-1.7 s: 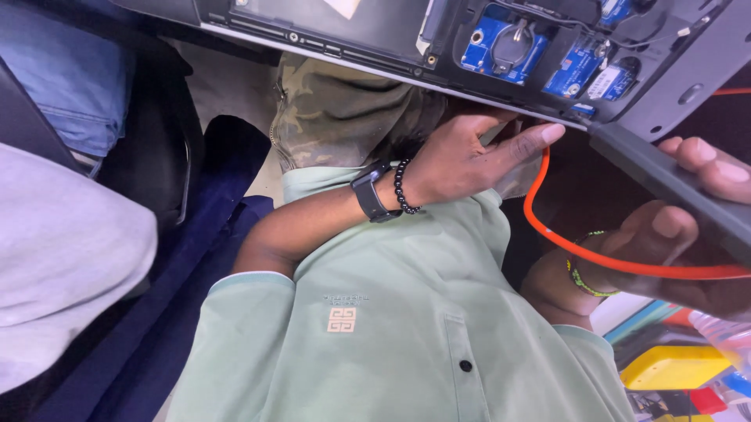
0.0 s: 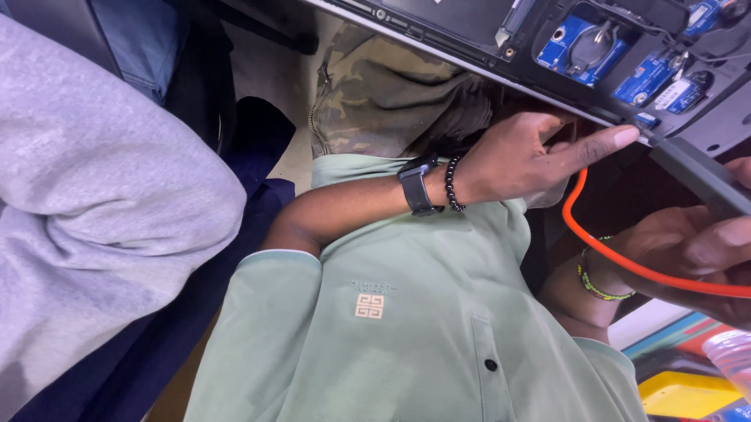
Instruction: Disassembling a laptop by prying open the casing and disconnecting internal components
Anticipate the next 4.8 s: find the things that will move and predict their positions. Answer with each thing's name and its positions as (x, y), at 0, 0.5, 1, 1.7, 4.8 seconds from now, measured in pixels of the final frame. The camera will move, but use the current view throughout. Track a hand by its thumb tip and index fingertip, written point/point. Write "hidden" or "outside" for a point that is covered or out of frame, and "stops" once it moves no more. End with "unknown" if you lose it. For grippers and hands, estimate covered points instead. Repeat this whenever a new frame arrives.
dark grey electric screwdriver: (713, 185) (716, 185) (730, 199) (726, 199) outside
left hand: (621, 143)/(607, 158) (621, 147)/(580, 170) (619, 153)/(552, 167) (610, 158)/(563, 165) unknown

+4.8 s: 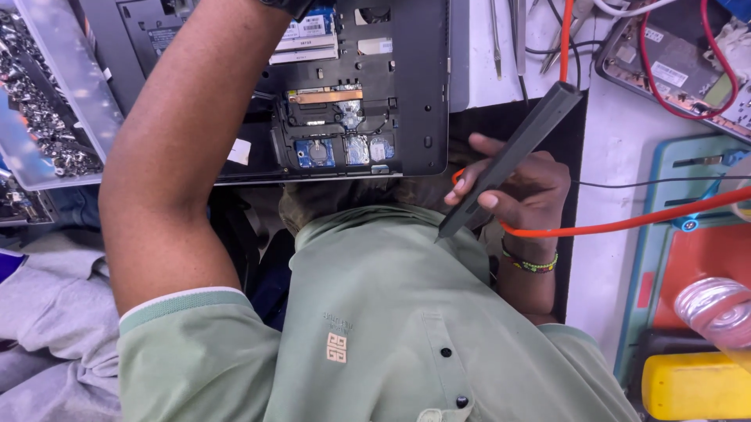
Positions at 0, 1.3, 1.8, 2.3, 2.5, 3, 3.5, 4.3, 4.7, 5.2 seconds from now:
dark grey electric screwdriver: (512, 157) hidden (295, 299) (339, 178) (313, 185) (275, 204) (282, 191) (254, 204) (247, 208) (248, 229)
flat metal pry tool: hidden (249, 222) (245, 209) (299, 215) (286, 213) (274, 214) (283, 212) (297, 208) (303, 207) (286, 209)

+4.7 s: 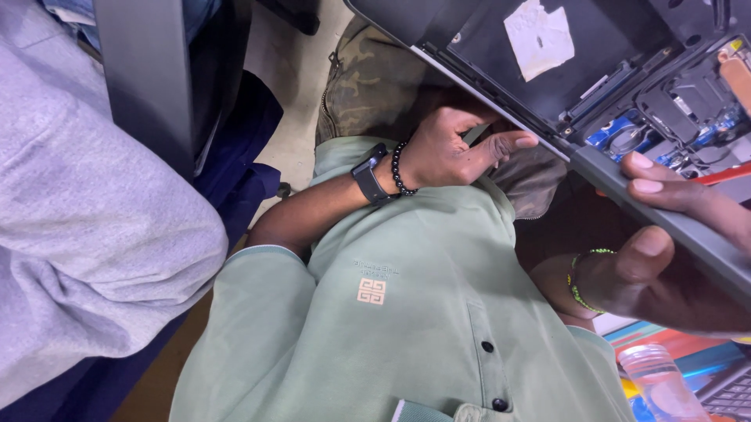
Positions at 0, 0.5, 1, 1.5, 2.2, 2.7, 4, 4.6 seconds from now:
dark grey electric screwdriver: (667, 216) (618, 235) (623, 205) (622, 217) (618, 221) (622, 221) (630, 217) (637, 220)
left hand: (520, 148)/(531, 134) (529, 144)/(492, 165) (522, 142)/(501, 157) (521, 142)/(467, 159) (522, 141)/(473, 158) (521, 140)/(471, 157) (523, 143)/(520, 149) (523, 144)/(506, 154)
right hand: (670, 236)/(707, 212) (616, 238)/(654, 243) (641, 226)/(679, 216) (635, 235)/(671, 235) (629, 240)/(663, 237) (634, 240)/(672, 235) (657, 238)/(691, 226) (659, 246)/(662, 220)

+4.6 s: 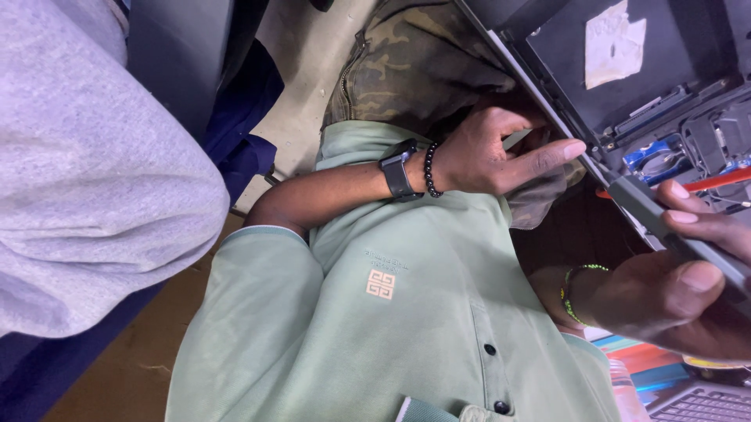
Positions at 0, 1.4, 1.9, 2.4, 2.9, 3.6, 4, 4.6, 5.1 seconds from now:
dark grey electric screwdriver: (686, 244) (692, 241) (693, 241) (689, 243) (690, 244) (689, 246) (682, 319) (655, 193) (564, 198)
left hand: (574, 155)/(547, 163) (575, 153)/(582, 145) (576, 153)/(579, 154) (576, 154)/(557, 165) (577, 155)/(546, 168) (577, 156)/(563, 164) (575, 157)/(567, 160) (557, 154)/(557, 158) (554, 148)/(556, 152)
right hand: (714, 272)/(707, 247) (715, 268)/outside (711, 267)/outside (699, 265)/(741, 270) (700, 265)/(745, 275) (698, 270)/(747, 277) (695, 327)/(698, 307) (602, 150)/(634, 182) (590, 155)/(600, 169)

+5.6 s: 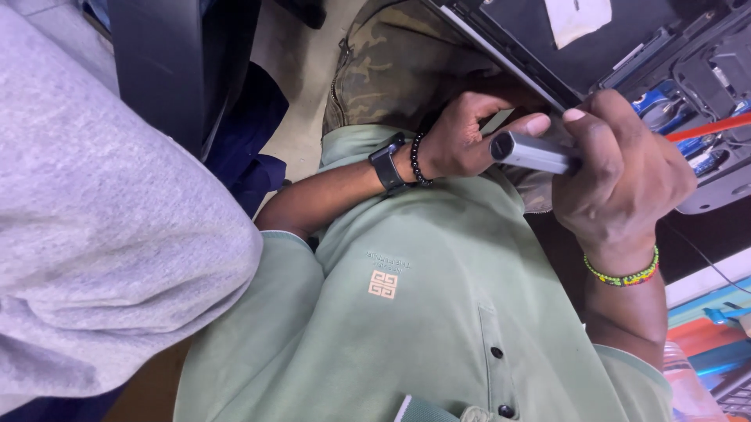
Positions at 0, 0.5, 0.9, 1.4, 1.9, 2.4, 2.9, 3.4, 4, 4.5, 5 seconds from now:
dark grey electric screwdriver: (546, 156) (582, 142) (554, 151) (538, 151) (529, 152) (526, 161) (527, 158) (744, 128) outside outside (725, 117)
flat metal pry tool: (496, 122) (499, 129) (510, 125) (524, 121) (520, 119) (526, 108) (524, 115) (536, 123) (534, 119) stops
left hand: (539, 125)/(519, 138) (542, 134)/(522, 141) (548, 137)/(509, 146) (557, 131)/(572, 125) (557, 122)/(560, 119) (551, 114)/(551, 118) (553, 119)/(568, 105) (580, 124)/(556, 148) (593, 123)/(583, 127) (589, 124)/(577, 128) (589, 120)/(575, 126)
right hand: (569, 118)/(584, 119) (610, 128)/(605, 122) (588, 134)/(593, 120) (584, 121)/(591, 122) (573, 127)/(586, 115) (588, 125)/(586, 141) (579, 139)/(582, 134) (744, 136)/(741, 57) outside outside/(746, 87) outside/(730, 85)

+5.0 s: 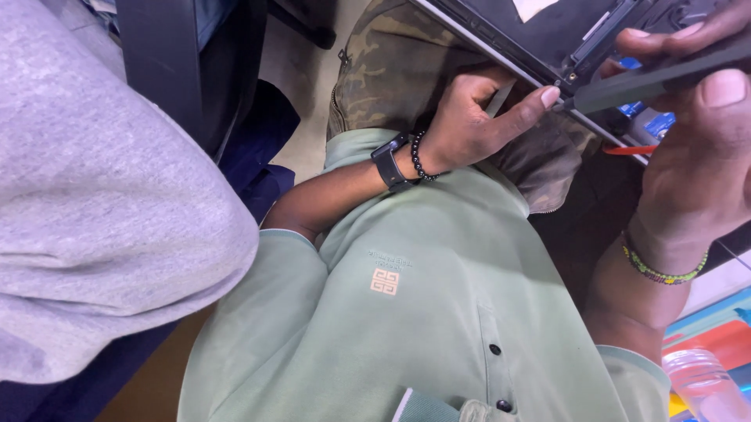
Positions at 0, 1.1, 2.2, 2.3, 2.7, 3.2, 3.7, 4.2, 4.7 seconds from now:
dark grey electric screwdriver: (667, 77) (668, 88) (661, 126) (660, 126) (662, 124) (663, 126) (679, 124) (686, 108) (727, 131)
flat metal pry tool: (499, 100) (498, 98) (494, 102) (494, 102) (493, 102) (493, 105) (494, 105) (496, 119) (482, 151)
left hand: (550, 99)/(542, 108) (550, 98)/(548, 104) (546, 100)/(554, 94) (545, 100)/(554, 94) (546, 99)/(551, 98) (546, 103)/(555, 93) (546, 105)/(555, 95) (541, 122)/(494, 142) (539, 167)/(557, 120)
right hand: (714, 75)/(673, 50) (739, 110)/(677, 70) (666, 143)/(635, 105) (666, 141)/(634, 105) (670, 138)/(637, 104) (675, 141)/(638, 106) (715, 146)/(674, 103) (744, 128)/(694, 86) outside

